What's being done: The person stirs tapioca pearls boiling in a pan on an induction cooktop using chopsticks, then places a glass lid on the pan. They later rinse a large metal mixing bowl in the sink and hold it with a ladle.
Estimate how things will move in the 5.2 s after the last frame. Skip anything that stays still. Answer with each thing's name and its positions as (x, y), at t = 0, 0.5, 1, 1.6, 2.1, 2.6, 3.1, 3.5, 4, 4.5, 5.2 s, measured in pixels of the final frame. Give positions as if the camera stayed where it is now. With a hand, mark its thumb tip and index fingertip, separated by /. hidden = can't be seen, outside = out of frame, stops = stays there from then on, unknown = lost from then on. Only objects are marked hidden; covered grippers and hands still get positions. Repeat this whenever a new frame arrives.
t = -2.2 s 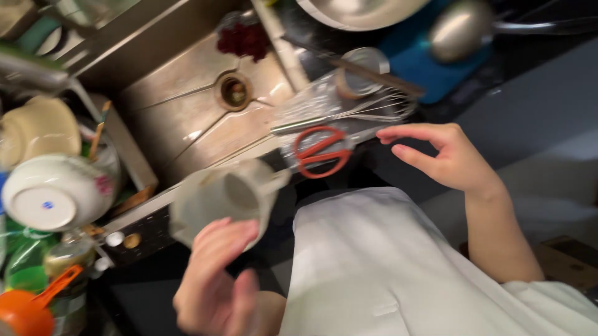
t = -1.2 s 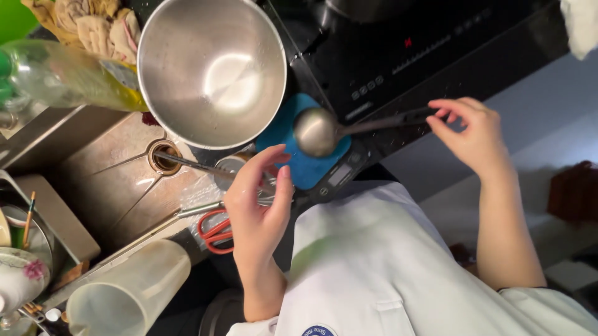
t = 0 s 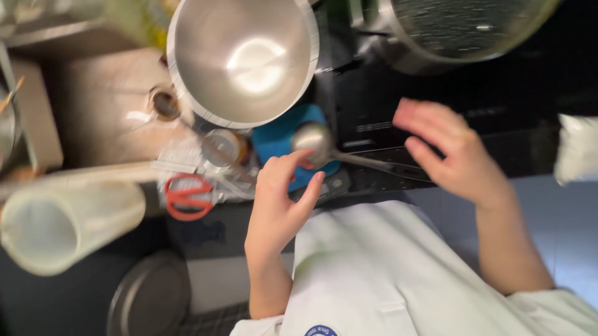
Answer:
left hand: (323, 179)/(315, 152) (408, 125)/(402, 100) (417, 116)/(410, 92) (402, 134)/(391, 109) (293, 214)/(273, 192) (175, 136)/(160, 124) outside outside outside outside outside
right hand: (409, 143)/(403, 119) (509, 1)/outside outside (489, 43)/(491, 42) (314, 155)/(312, 142) (229, 64)/(228, 55) outside outside outside outside unknown

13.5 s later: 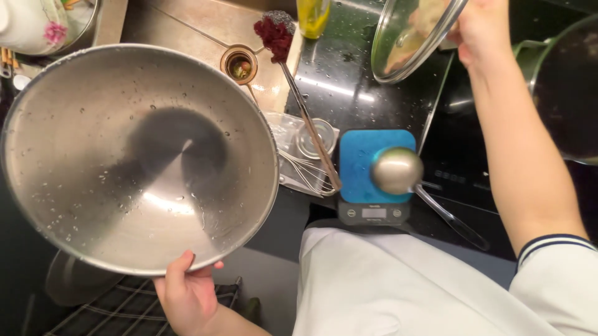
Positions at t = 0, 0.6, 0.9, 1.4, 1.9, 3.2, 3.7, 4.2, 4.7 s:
large steel mixing bowl: (140, 159) (145, 155) (145, 156) (148, 152) (151, 148) (163, 141) (156, 142) (161, 146) (156, 151)
glass pot lid: (416, 33) (401, 42) (405, 45) (411, 46) (414, 46) (397, 42) (397, 32) stops
beige cloth with pink trim: (425, 23) (414, 38) (411, 46) (414, 50) (417, 51) (427, 81) (427, 94) (442, 108) (442, 108)
left hand: (185, 254)/(159, 226) (178, 249)/(158, 221) (177, 252)/(155, 221) (179, 249)/(154, 219) (179, 246)/(154, 217) (183, 238)/(161, 207) (179, 239)/(153, 210) (179, 241)/(157, 212) (171, 252)/(150, 221)
right hand: outside/(449, 2) (423, 29)/(415, 21) (422, 37)/(412, 23) (430, 43)/(424, 27) (433, 43)/(424, 30) (458, 77)/(436, 67) (454, 100)/(440, 90) (361, 64)/(389, 18) (307, 7)/outside

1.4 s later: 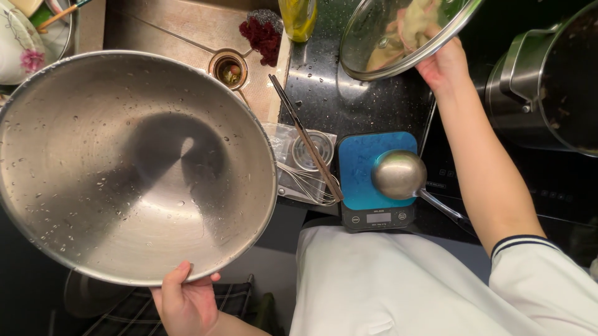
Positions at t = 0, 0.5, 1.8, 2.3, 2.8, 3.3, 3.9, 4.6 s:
large steel mixing bowl: (136, 168) (140, 163) (151, 154) (144, 156) (151, 160) (145, 165) (181, 144) (306, 139)
glass pot lid: (408, 33) (412, 32) (394, 29) (393, 19) (393, 19) (393, 19) (393, 19) hidden
beige cloth with pink trim: (409, 33) (413, 33) (424, 65) (424, 78) (442, 95) stops
green-capped bottle of yellow liquid: (298, 19) (298, 19) (298, 19) (298, 19) (298, 19) (295, 6) (338, 69) hidden
left hand: (181, 265)/(152, 235) (182, 262)/(152, 233) (185, 254)/(158, 223) (180, 256)/(150, 226) (181, 258)/(154, 228) (174, 269)/(148, 238) (193, 264)/(174, 229) (299, 255)/(281, 219)
right hand: (425, 23)/(418, 6) (429, 24)/(419, 10) (457, 58)/(432, 49) (453, 83)/(438, 73) (357, 56)/(384, 3) outside (365, 139)/(437, 58) (425, 206)/(434, 199)

